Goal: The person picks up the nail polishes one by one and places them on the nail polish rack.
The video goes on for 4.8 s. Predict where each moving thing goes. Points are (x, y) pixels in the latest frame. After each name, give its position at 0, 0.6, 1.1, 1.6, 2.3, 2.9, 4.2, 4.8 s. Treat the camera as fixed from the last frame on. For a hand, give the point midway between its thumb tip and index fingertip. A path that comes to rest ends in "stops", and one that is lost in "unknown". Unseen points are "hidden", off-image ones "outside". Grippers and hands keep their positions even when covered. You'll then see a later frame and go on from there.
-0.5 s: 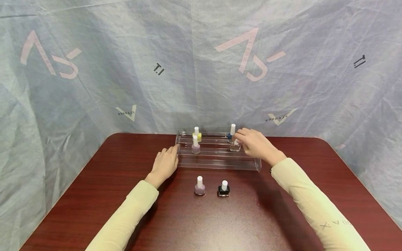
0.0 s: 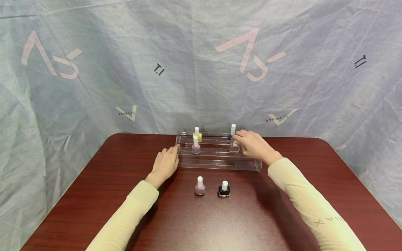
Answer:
right hand: (238, 142) (236, 145) (235, 145) (234, 145) (233, 144) (233, 144) (225, 170) (222, 181)

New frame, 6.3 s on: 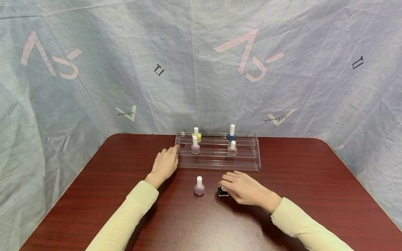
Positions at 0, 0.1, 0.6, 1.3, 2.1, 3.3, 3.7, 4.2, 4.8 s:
black nail polish bottle with white cap: (223, 190) (223, 190) (223, 190) (227, 182) (232, 169) (234, 158) stops
right hand: (222, 188) (222, 188) (223, 188) (226, 179) (233, 166) (236, 155) (234, 155) stops

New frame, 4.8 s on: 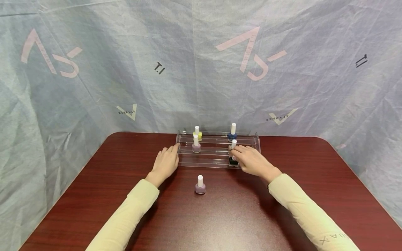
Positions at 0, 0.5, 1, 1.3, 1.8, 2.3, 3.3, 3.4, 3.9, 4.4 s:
right hand: (233, 156) (232, 155) (232, 155) (231, 155) (226, 154) (220, 159) (206, 175) (204, 176) (199, 180) (198, 182)

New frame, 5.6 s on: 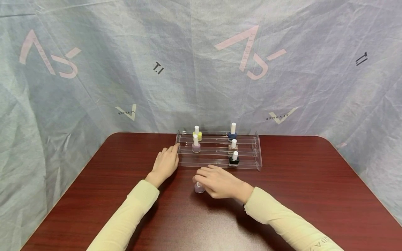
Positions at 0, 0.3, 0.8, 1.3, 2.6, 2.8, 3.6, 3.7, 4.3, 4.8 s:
mauve nail polish bottle with white cap: (199, 185) (198, 183) (199, 176) (198, 167) (197, 155) stops
right hand: (197, 184) (197, 181) (198, 172) (197, 163) (196, 151) (196, 151) (195, 152) (194, 151) stops

